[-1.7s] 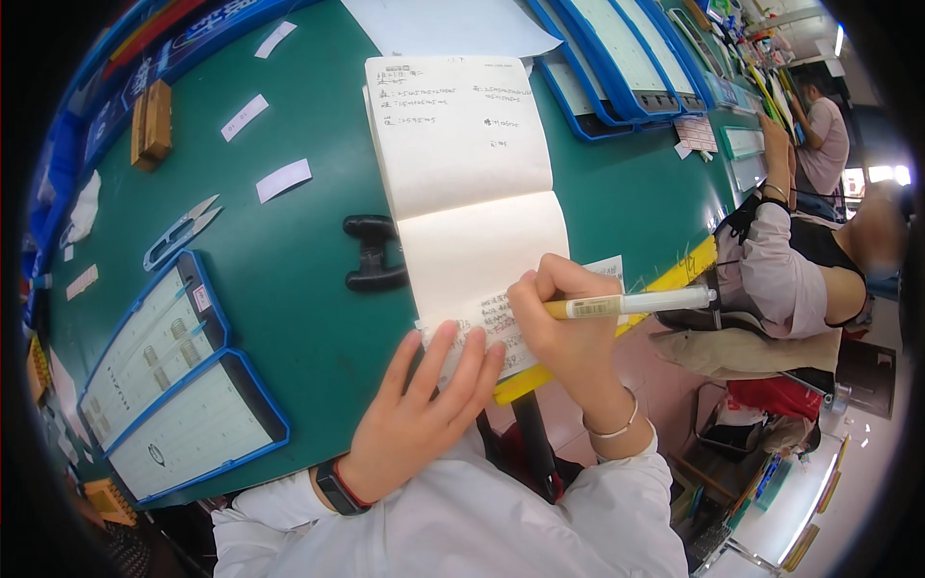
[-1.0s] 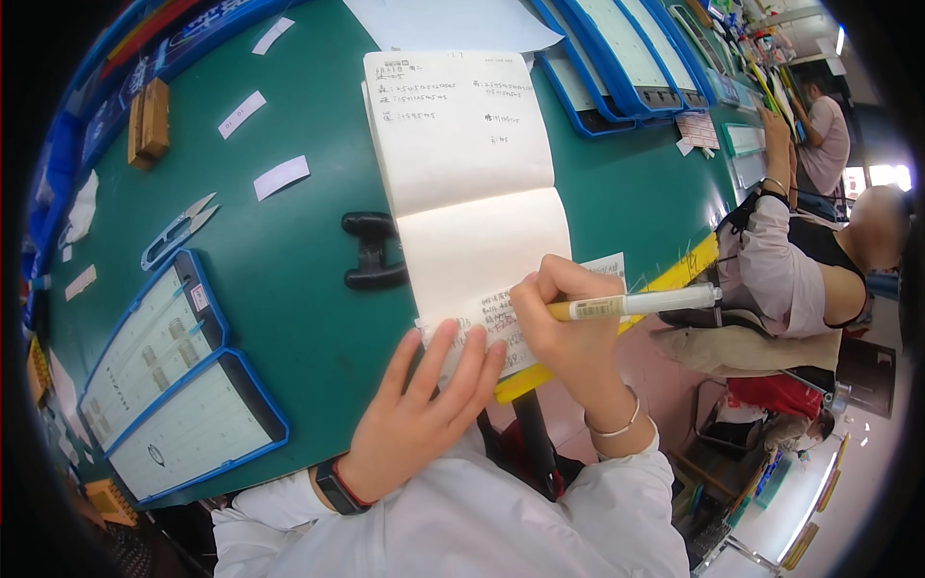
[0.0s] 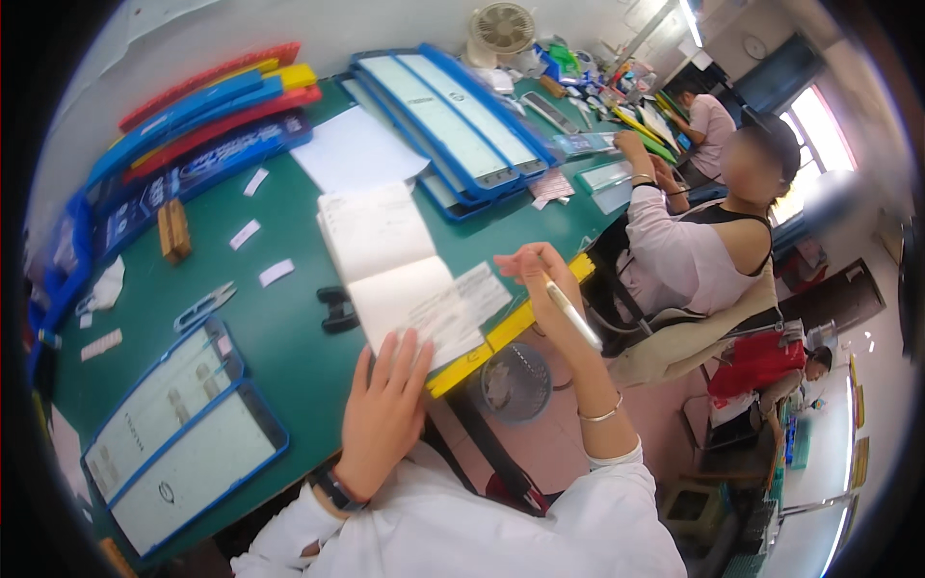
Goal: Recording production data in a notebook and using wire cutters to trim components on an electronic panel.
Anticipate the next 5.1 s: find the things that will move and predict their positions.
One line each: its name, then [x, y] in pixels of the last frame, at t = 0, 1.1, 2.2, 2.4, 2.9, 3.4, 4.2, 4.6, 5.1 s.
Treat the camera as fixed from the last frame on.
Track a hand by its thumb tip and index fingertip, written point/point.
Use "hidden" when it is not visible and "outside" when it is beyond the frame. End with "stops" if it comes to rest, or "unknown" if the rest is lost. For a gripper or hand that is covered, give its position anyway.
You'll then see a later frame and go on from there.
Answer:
white and yellow pen: [571, 312] [559, 249] [273, 244] stops
handwritten paper slip: [457, 309] [529, 222] [593, 254] stops
open white notebook: [393, 269] [393, 269] [411, 267] [426, 265] stops
open blue HUZILI case: [176, 431] [176, 431] [244, 450] [251, 439] [249, 431] [250, 432] [241, 418] [247, 422] [226, 443]
black plier-style cutter: [337, 309] [337, 309] [340, 292] [354, 300] stops
small fishing hook with thin line: hidden hidden hidden hidden hidden [522, 327] [524, 325] [504, 311] [452, 276]
left hand: [417, 400]/[430, 346] [416, 444]/[408, 393] [361, 492]/[345, 492] [360, 491]/[335, 481] [264, 453]/[206, 413] [280, 445]/[225, 404] [263, 428]/[215, 390] [286, 467]/[234, 414] outside
right hand: [516, 260]/[513, 266] [559, 217]/[556, 216] [355, 352]/[328, 311] [442, 350]/[424, 319] [532, 333]/[536, 312] [523, 334]/[532, 331] [521, 331]/[527, 329] [472, 392]/[465, 401] [308, 557]/[306, 565]

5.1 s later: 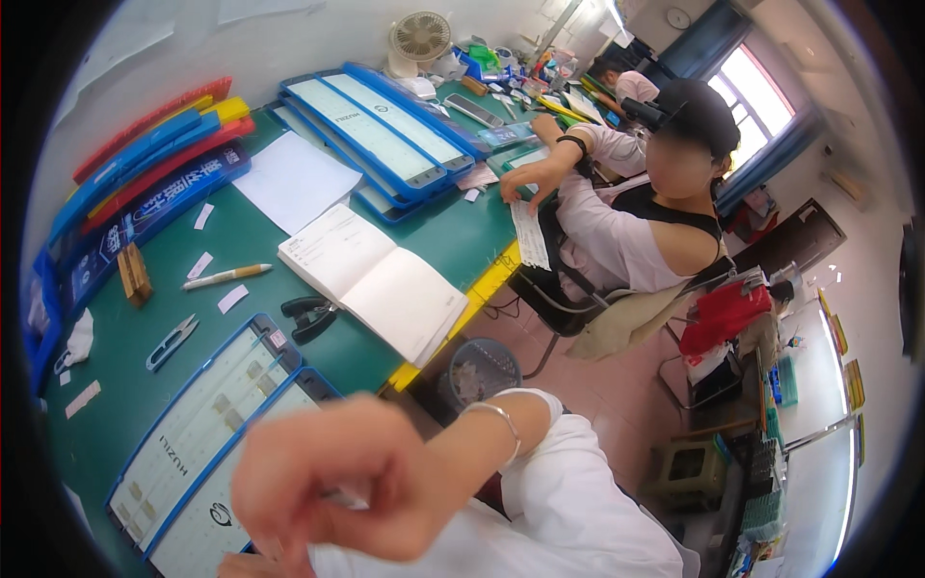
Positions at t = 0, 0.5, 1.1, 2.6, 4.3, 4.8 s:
open blue HUZILI case: [211, 465] [226, 452] [232, 447] [199, 490] [199, 490] [203, 512]
small fishing hook with thin line: [384, 266] [251, 192] [134, 232] hidden hidden hidden
left hand: outside [118, 533]/[147, 541] [129, 518]/[135, 514] [167, 491]/[159, 490] [187, 527]/[171, 531] [151, 541]/[125, 546]
right hand: [290, 538]/[286, 541] [250, 198]/[245, 210] [135, 238]/[142, 232] [186, 484]/[173, 480] [183, 530]/[146, 525] [124, 511]/[120, 507]

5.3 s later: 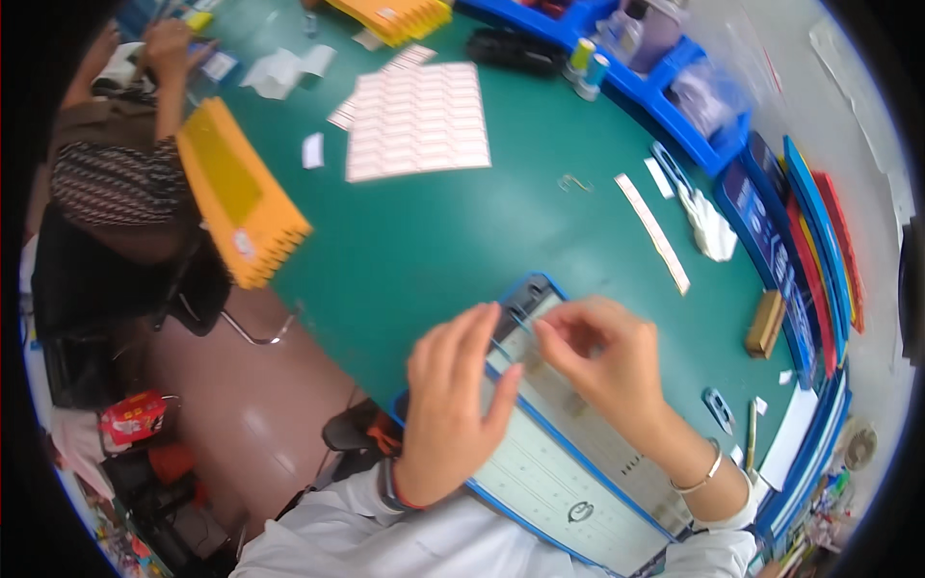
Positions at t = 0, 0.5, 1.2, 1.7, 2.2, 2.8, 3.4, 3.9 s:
open blue HUZILI case: [556, 438] [559, 450] [562, 465] [561, 469] [551, 466] [583, 476] [550, 470] [553, 472]
black plier-style cutter: [716, 527] [716, 527] [716, 527] [716, 527] [716, 527] hidden hidden [725, 543]
right hand: [547, 334]/[554, 327] [551, 351]/[558, 344] [735, 423]/[745, 404] [728, 398]/[731, 397] [728, 400]/[736, 403] [707, 525]/[717, 521] [683, 528]/[707, 504] [703, 545]/[740, 527]

